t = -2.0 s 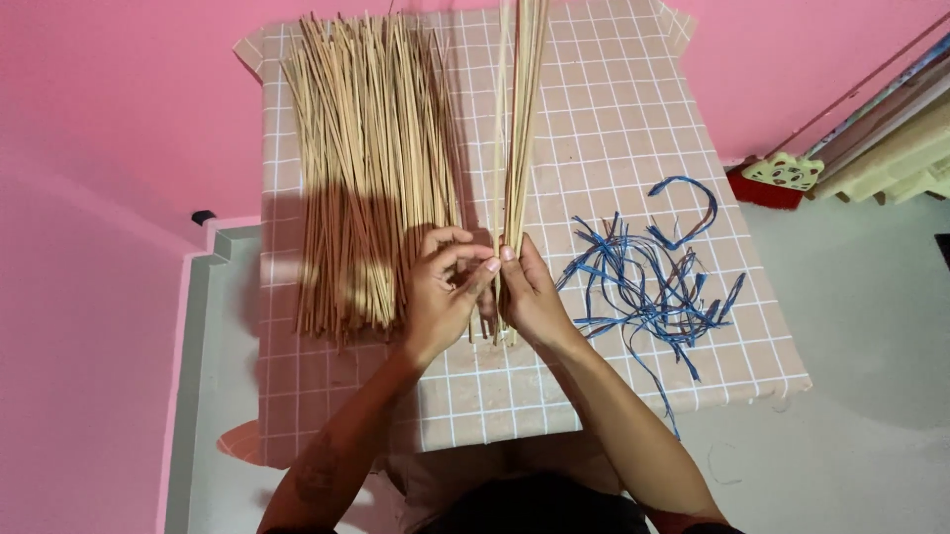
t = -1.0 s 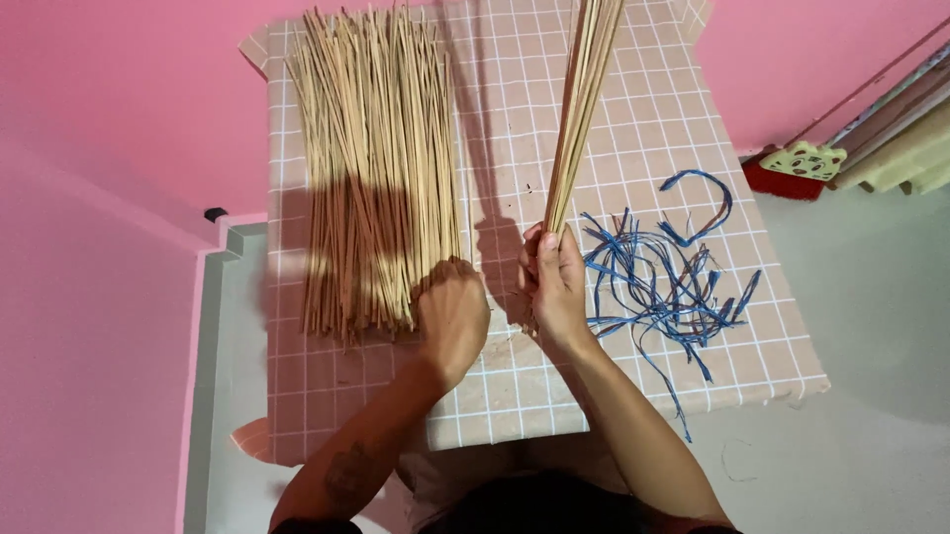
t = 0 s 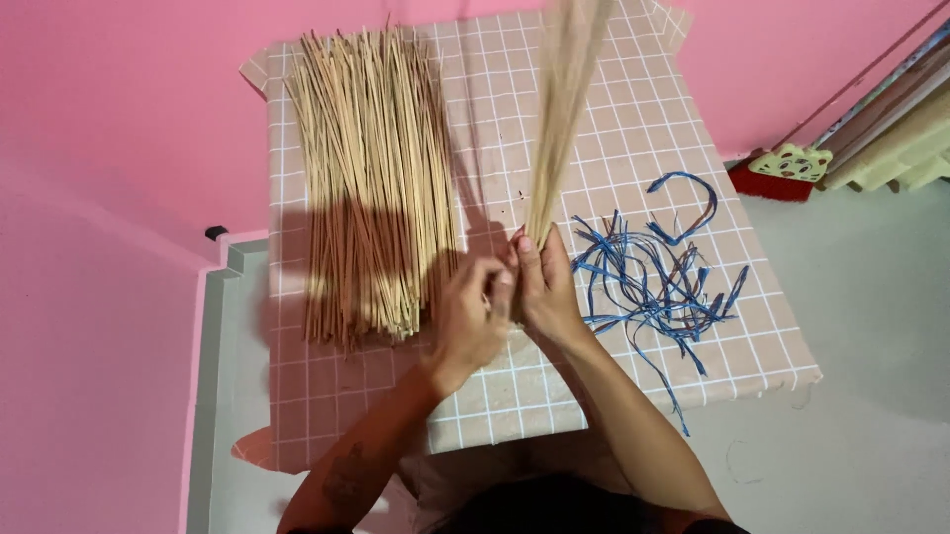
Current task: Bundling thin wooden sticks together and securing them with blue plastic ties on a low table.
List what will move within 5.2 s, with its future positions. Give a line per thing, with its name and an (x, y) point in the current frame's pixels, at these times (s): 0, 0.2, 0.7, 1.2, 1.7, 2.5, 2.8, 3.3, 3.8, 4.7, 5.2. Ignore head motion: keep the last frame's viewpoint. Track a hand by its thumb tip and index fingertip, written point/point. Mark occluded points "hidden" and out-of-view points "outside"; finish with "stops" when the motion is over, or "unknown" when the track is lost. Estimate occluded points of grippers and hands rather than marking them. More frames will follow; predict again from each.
bundle of thin wooden sticks: (552, 148) (543, 151) (541, 134) (535, 130) (553, 124) (550, 136) (553, 133) (528, 136) (543, 107) (569, 68) (582, 78)
left hand: (504, 274)/(504, 271) (519, 253)/(491, 198) (583, 188)/(557, 242) (558, 131)/(544, 164) (463, 247)/(464, 246) (454, 239)/(457, 239) (461, 224)/(456, 232) (511, 198)/(516, 200) (522, 213)/(529, 194) (521, 232)/(517, 221) (482, 229)/(472, 225)
right hand: (531, 235)/(516, 239) (518, 258)/(509, 264) (493, 276)/(491, 301) (543, 225)/(519, 223) (551, 190)/(533, 198) (547, 195)/(529, 201) (547, 197)/(530, 203) (533, 210)/(515, 219) (536, 211)/(519, 212) (527, 204)/(517, 196) (542, 196)/(534, 196)

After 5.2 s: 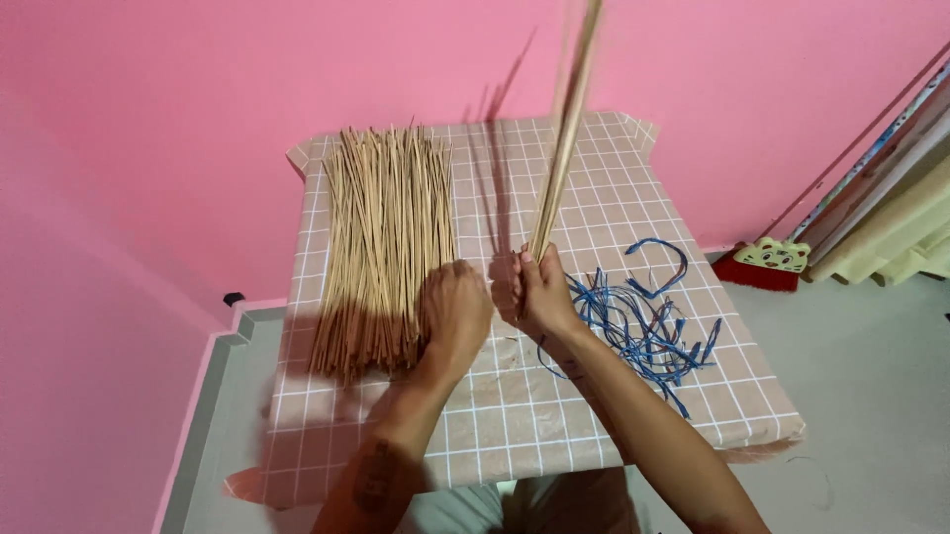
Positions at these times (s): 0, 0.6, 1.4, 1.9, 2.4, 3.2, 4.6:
bundle of thin wooden sticks: (561, 160) (536, 165) (512, 175) (527, 180) (520, 179) (514, 187) (519, 188)
thin wooden stick: hidden (466, 230) (494, 177) hidden hidden hidden hidden
left hand: (480, 284)/(471, 281) (468, 289)/(463, 292) (494, 246)/(497, 246) (463, 296)/(459, 299) (479, 295)/(465, 301) (488, 269)/(479, 271) (454, 299)/(450, 294)
right hand: (531, 251)/(524, 252) (517, 262)/(511, 267) (506, 271)/(498, 268) (511, 265)/(508, 254) (510, 268)/(505, 257) (503, 270)/(497, 262) (507, 271)/(504, 265)

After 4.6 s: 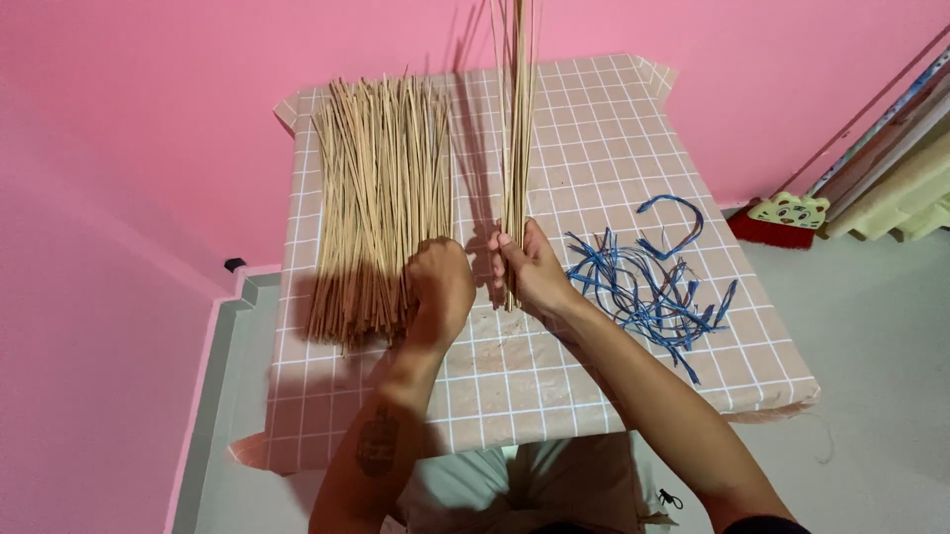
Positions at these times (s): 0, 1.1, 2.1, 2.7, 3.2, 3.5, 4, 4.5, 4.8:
left hand: (452, 269)/(448, 264) (491, 216)/(495, 212) (453, 254)/(446, 252) (490, 230)/(488, 227) (484, 219)/(484, 212) (470, 229)/(466, 220) (453, 258)/(451, 256) (457, 262)/(457, 266) (464, 241)/(461, 244)
right hand: (506, 238)/(501, 232) (501, 241)/(491, 236) (510, 229)/(502, 233) (511, 232)/(506, 241) (499, 240)/(490, 247) (506, 240)/(496, 242) (508, 237)/(501, 241) (505, 240)/(497, 247) (505, 241)/(498, 249)

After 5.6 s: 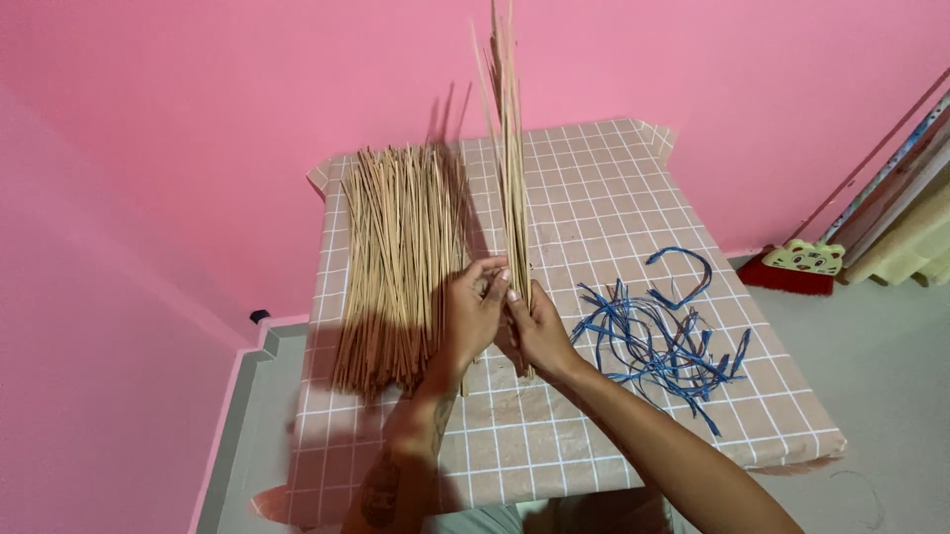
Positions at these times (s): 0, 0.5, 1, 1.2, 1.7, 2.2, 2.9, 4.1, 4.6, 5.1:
bundle of thin wooden sticks: (512, 200) (534, 192) (533, 195) (536, 195) (528, 200) (535, 195) (534, 198) (525, 209) (530, 205) (521, 208)
thin wooden stick: hidden hidden hidden hidden hidden hidden hidden hidden (460, 245) (489, 225)
left hand: (510, 273)/(511, 261) (471, 301)/(461, 300) (472, 314)/(469, 318) (476, 300)/(474, 304) (509, 275)/(511, 270) (488, 278)/(485, 267) (480, 297)/(477, 298) (461, 304)/(455, 303) (454, 295)/(453, 299) (495, 272)/(494, 264)
right hand: (514, 292)/(509, 302) (526, 281)/(521, 294) (527, 284)/(522, 296) (527, 282)/(522, 297) (519, 286)/(508, 298) (518, 278)/(521, 288) (517, 275)/(518, 288) (517, 280)/(511, 275) (523, 274)/(514, 273) (508, 282)/(505, 286)

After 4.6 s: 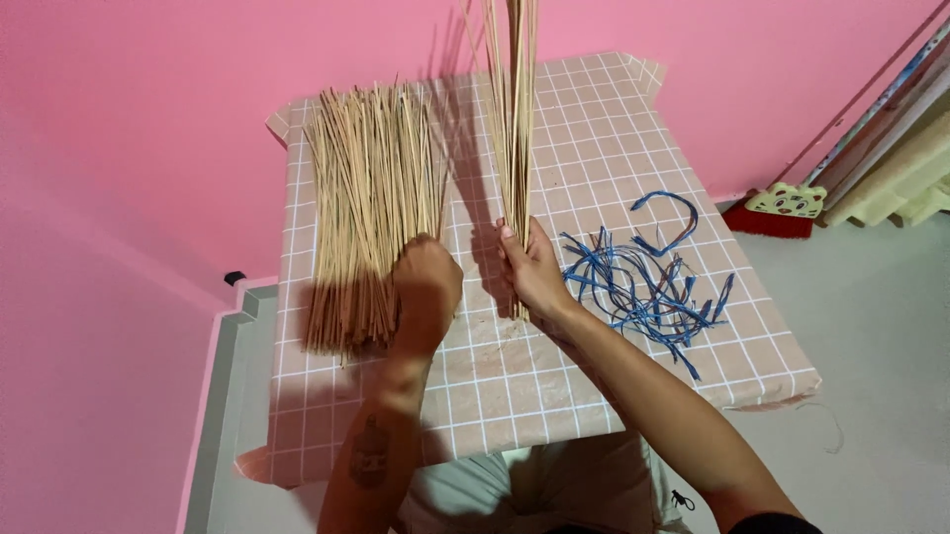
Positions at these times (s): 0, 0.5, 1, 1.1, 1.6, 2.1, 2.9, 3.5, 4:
bundle of thin wooden sticks: (515, 153) (506, 156) (496, 158) (500, 159) (520, 162) (520, 149) (515, 151) (515, 153) (529, 163)
thin wooden stick: (442, 200) (472, 176) hidden hidden hidden hidden hidden hidden hidden
thin wooden stick: hidden hidden hidden hidden hidden hidden (456, 183) (490, 161) hidden
left hand: (438, 253)/(437, 257) (479, 227)/(478, 218) (476, 225)/(465, 193) (477, 227)/(467, 191) (441, 219)/(436, 204) (439, 263)/(440, 263) (467, 234)/(464, 230) (491, 231)/(494, 230) (464, 229)/(462, 222)
right hand: (508, 228)/(499, 228) (493, 238)/(490, 241) (490, 243)/(483, 242) (490, 243)/(483, 242) (496, 228)/(495, 234) (500, 223)/(503, 237) (500, 227)/(499, 238) (504, 228)/(497, 230) (511, 224)/(511, 235)

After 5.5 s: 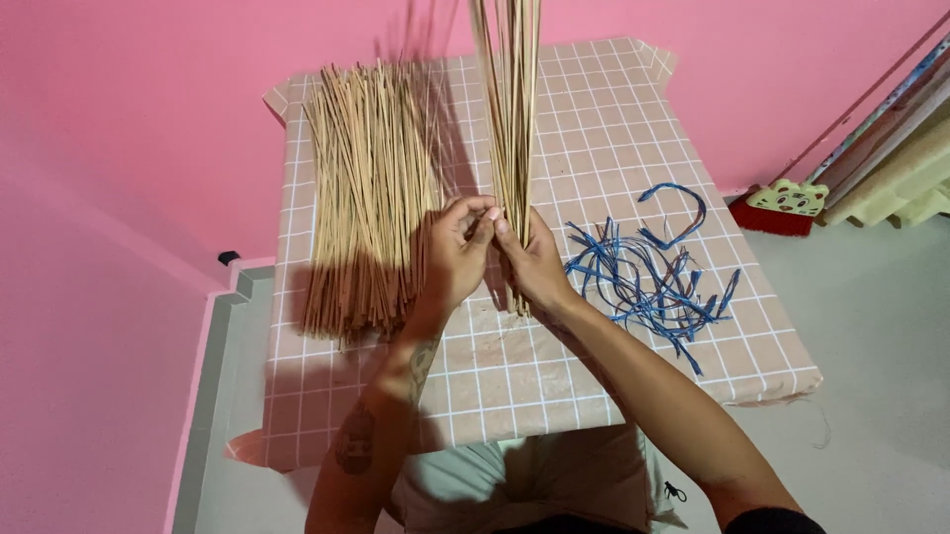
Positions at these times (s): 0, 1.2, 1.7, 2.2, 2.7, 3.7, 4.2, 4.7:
bundle of thin wooden sticks: (512, 148) (511, 126) (512, 116) (511, 133) (500, 113) (524, 165) (522, 156) (504, 148)
thin wooden stick: hidden hidden hidden hidden hidden hidden (457, 167) (485, 156)
left hand: (497, 211)/(499, 201) (559, 214)/(537, 236) (556, 197)/(531, 226) (552, 216)/(522, 244) (544, 169)/(526, 201) (420, 229)/(416, 232) (441, 209)/(445, 208) (483, 206)/(489, 195)
right hand: (501, 219)/(500, 225) (476, 271)/(493, 271) (487, 262)/(507, 268) (478, 268)/(482, 281) (490, 245)/(491, 246) (521, 211)/(508, 226) (514, 214)/(502, 230) (495, 236)/(490, 246)

